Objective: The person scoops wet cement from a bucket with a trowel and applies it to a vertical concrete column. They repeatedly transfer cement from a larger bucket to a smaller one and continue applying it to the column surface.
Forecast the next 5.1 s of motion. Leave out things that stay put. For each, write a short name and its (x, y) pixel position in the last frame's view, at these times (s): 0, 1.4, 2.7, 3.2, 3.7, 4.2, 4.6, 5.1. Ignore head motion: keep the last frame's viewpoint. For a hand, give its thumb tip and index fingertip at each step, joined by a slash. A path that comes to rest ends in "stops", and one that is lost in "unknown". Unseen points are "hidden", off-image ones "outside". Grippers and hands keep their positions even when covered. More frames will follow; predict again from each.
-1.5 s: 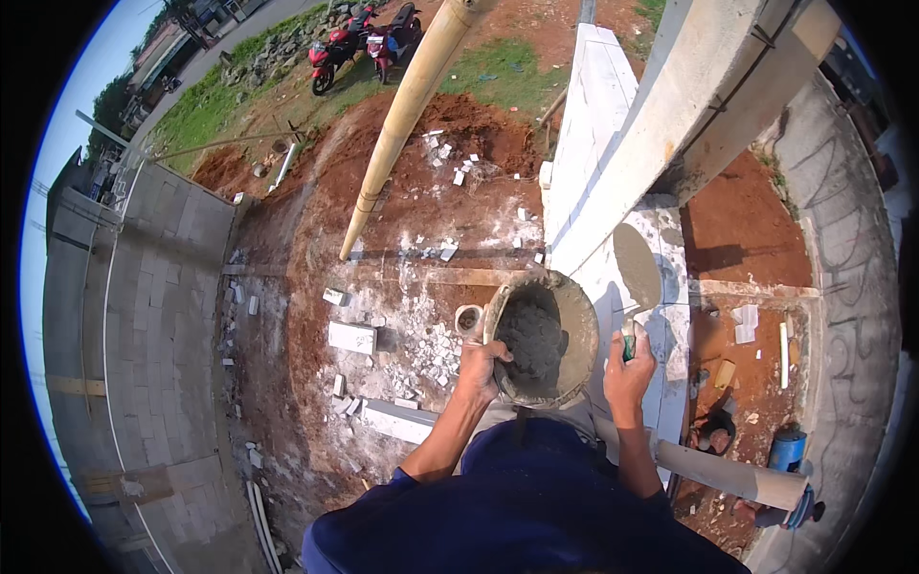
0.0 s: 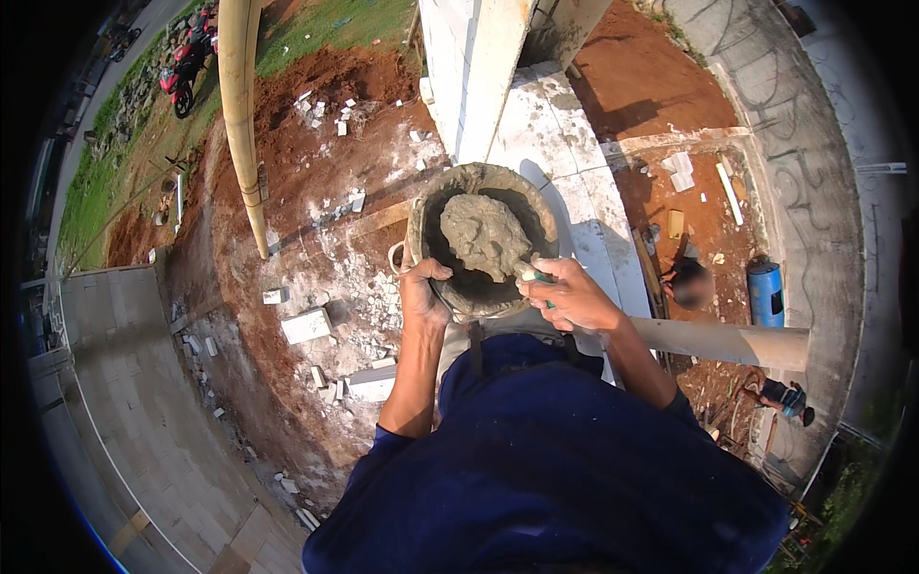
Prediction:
cement-coated pale bucket: (482, 240) (452, 247) (482, 238) (464, 246) (393, 276) (354, 295) (380, 279) (415, 268)
green-handled trowel: (494, 244) (473, 241) (495, 239) (578, 57) (577, 101) (535, 84) (529, 65) (546, 113)
left hand: (445, 268)/(428, 227) (427, 274)/(399, 226) (438, 270)/(431, 242) (423, 278)/(415, 248) (361, 317)/(358, 302) (324, 333)/(319, 307) (351, 317)/(347, 292) (389, 301)/(365, 268)
right hand: (522, 289)/(527, 290) (509, 290)/(517, 268) (526, 284)/(529, 286) (573, 91)/(569, 93) (547, 115)/(544, 122) (514, 86)/(513, 88) (517, 87)/(527, 89) (544, 139)/(538, 142)

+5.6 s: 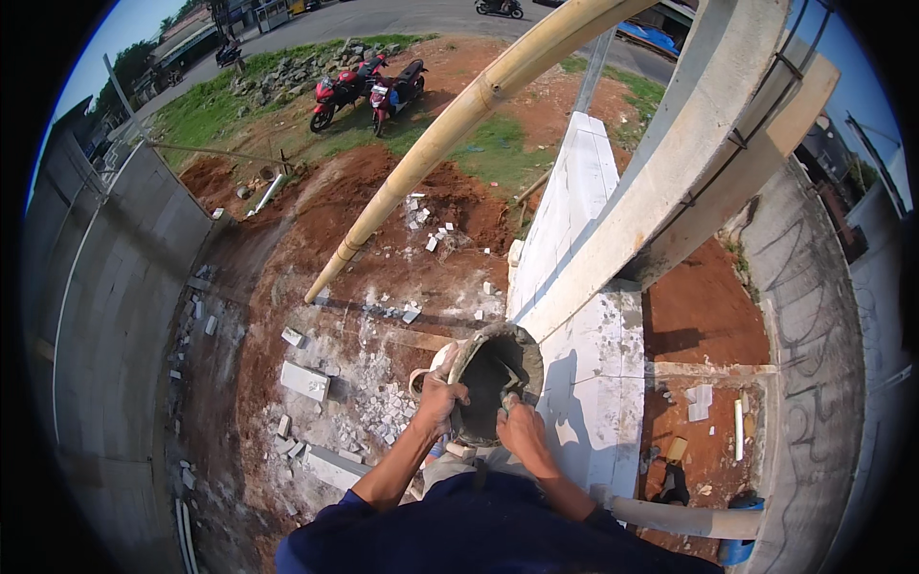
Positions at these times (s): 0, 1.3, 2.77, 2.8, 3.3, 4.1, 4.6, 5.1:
cement-coated pale bucket: (492, 382) (527, 382) (479, 382) (476, 379) (481, 373) (513, 372) (535, 372) (524, 374)
green-handled trowel: (507, 383) (524, 395) (614, 294) (618, 292) (527, 367) (501, 378) (508, 387) (542, 382)
left hand: (466, 394)/(460, 347) (490, 399)/(490, 355) (435, 387)/(441, 369) (432, 386)/(439, 369) (442, 386)/(446, 360) (479, 370)/(498, 321) (492, 379)/(509, 327) (476, 377)/(475, 371)
right hand: (502, 414)/(513, 406) (533, 430)/(532, 435) (600, 296)/(597, 298) (604, 287)/(601, 288) (507, 410)/(515, 404) (499, 410)/(504, 403) (503, 410)/(499, 416) (554, 421)/(542, 423)

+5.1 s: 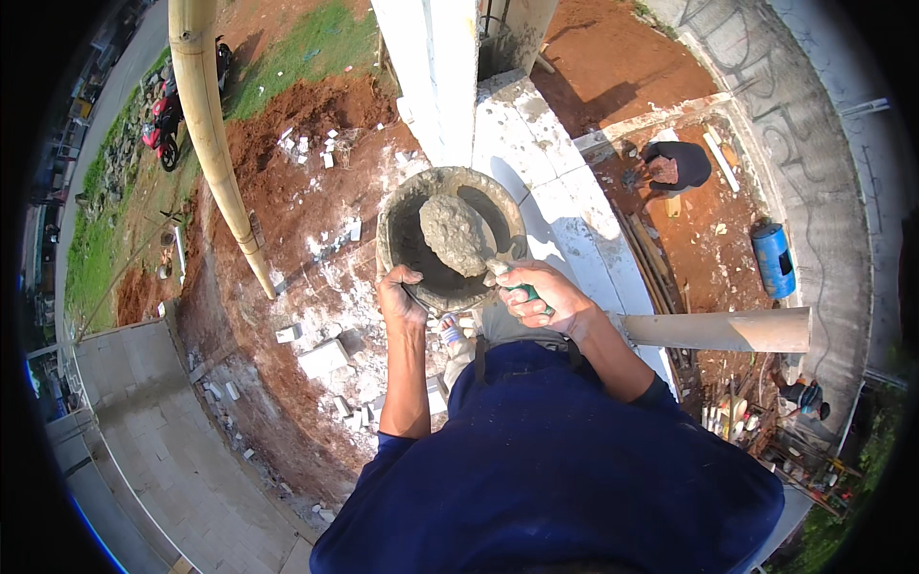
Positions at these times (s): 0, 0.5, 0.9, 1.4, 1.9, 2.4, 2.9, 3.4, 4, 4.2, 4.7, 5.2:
cement-coated pale bucket: (452, 238) (446, 273) (432, 282) (422, 258) (422, 268) (422, 269) (421, 232) (420, 275) (397, 358) (413, 370) (256, 405) (242, 360)
green-handled trowel: (465, 244) (523, 44) (520, 77) (430, 247) (436, 298) (411, 286) (412, 263) (501, 182) (526, 26) (588, 103) (620, 104) (606, 106)
left hand: (408, 274)/(402, 271) (406, 306)/(403, 299) (404, 318)/(380, 281) (383, 309)/(359, 250) (389, 311)/(365, 243) (385, 275)/(380, 209) (372, 232)/(366, 208) (397, 294)/(383, 282) (390, 371)/(383, 366) (412, 388)/(426, 391) (288, 416)/(280, 426) (345, 369)/(331, 377)
right hand: (504, 277)/(495, 285) (503, 82)/(506, 84) (508, 130)/(511, 132) (457, 291)/(457, 261) (483, 311)/(474, 288) (423, 314)/(433, 317) (434, 295)/(447, 306) (520, 210)/(527, 217) (509, 71)/(513, 74) (561, 136)/(571, 138) (586, 136)/(595, 135) (574, 141)/(586, 137)

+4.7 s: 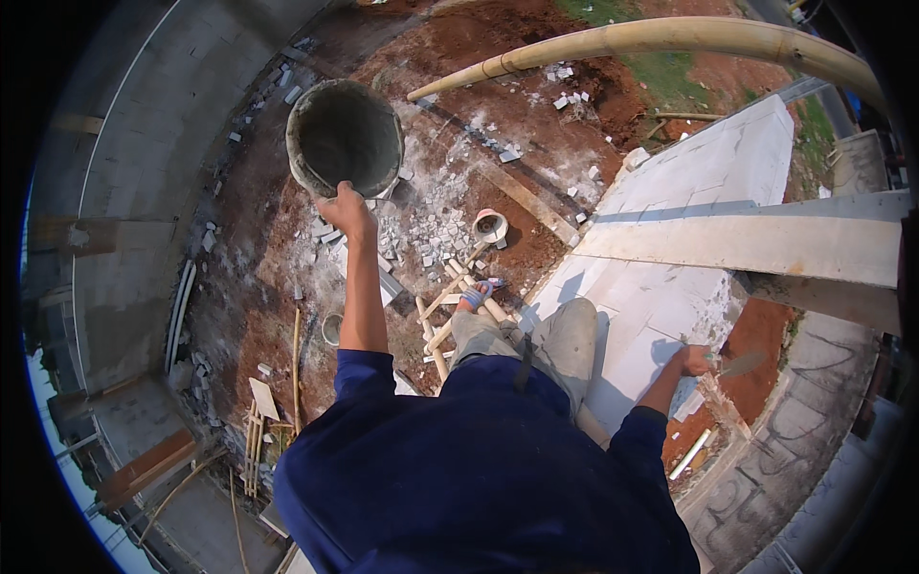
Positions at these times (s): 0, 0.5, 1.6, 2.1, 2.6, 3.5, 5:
cement-coated pale bucket: (345, 141) (370, 100) (424, 178) stops
green-handled trowel: (735, 366) (728, 355) (722, 350) (722, 285) (743, 278) (760, 278) (701, 372)
left hand: (352, 185)/(329, 178) (411, 219)/(392, 206) (562, 278)/(555, 278) (699, 337)/(686, 306) (681, 332)/(670, 311) (672, 324)/(662, 305) (676, 344)/(666, 325)
right hand: (702, 349)/(704, 356) (693, 340)/(697, 348) (695, 335)/(695, 345) (717, 262)/(712, 257) (723, 275)/(717, 275) (739, 297)/(741, 301) (698, 339)/(697, 333)

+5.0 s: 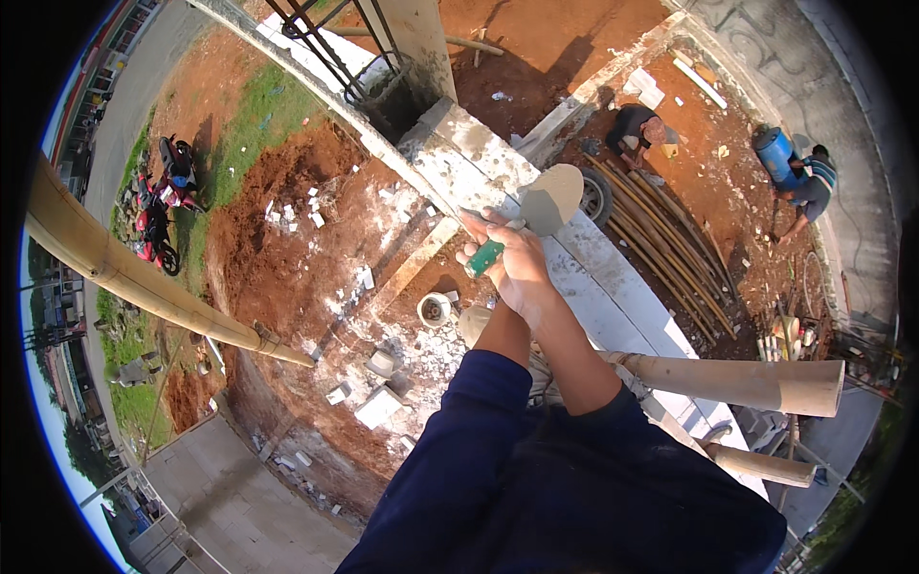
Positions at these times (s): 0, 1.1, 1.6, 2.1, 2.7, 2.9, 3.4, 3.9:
green-handled trowel: (540, 208) (420, 129) (429, 131) (800, 180) (841, 215) (847, 209) (829, 77) (768, 40)
left hand: (509, 223)/(488, 227) (483, 212)/(470, 213) (466, 230)/(457, 233) (465, 200)/(458, 205) (460, 210)/(458, 206) (434, 324)/(428, 327) (454, 439)/(459, 443) (500, 402)/(488, 393)
right hand: (488, 223)/(481, 219) (399, 164)/(399, 174) (407, 188)/(423, 169) (801, 315)/(835, 293) (808, 249)/(815, 236) (812, 230)/(814, 214) (835, 173)/(831, 163) (795, 124)/(796, 126)

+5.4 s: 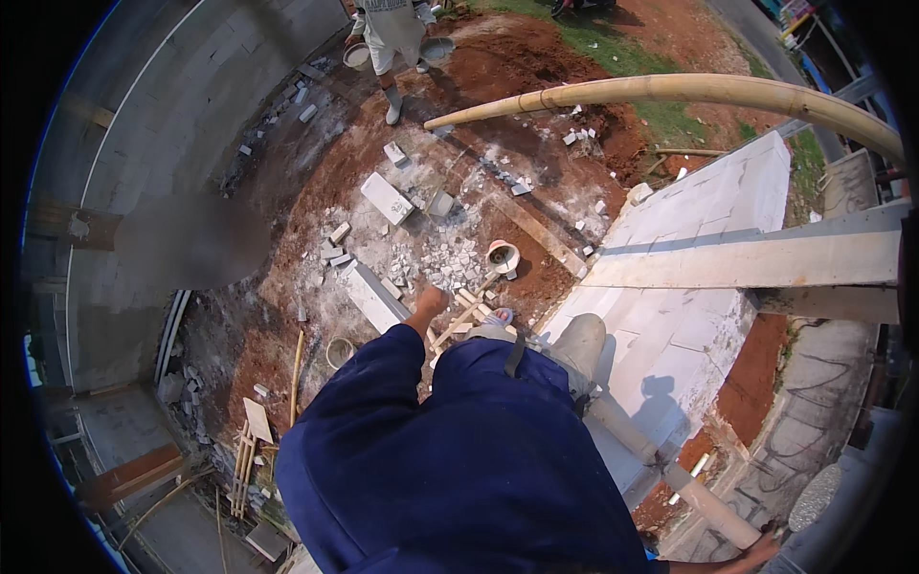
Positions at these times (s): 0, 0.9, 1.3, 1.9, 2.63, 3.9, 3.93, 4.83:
green-handled trowel: (810, 505) hidden hidden hidden (790, 530) (756, 566) (759, 561) (773, 541)
orange-rimmed cement bucket: (437, 50) (437, 50) (437, 50) (490, 204) (781, 362) (754, 358) stops
grey cement bucket: (356, 56) (356, 56) (356, 56) (356, 56) (356, 56) (512, 229) (516, 227) (682, 374)
left hand: (449, 298)/(441, 302) (446, 177)/(451, 181) (446, 167)/(448, 172) (470, 188)/(468, 206) (780, 354)/(754, 358) (521, 221)/(501, 235) (517, 218)/(501, 232) (687, 372)/(653, 364)
right hand: (782, 518)/(786, 521) (789, 470)/(781, 476) (803, 491)/(792, 499) (771, 550)/(759, 554) (757, 527)/(748, 534) (754, 548)/(744, 555) (756, 543)/(745, 551) (760, 520)/(749, 529)

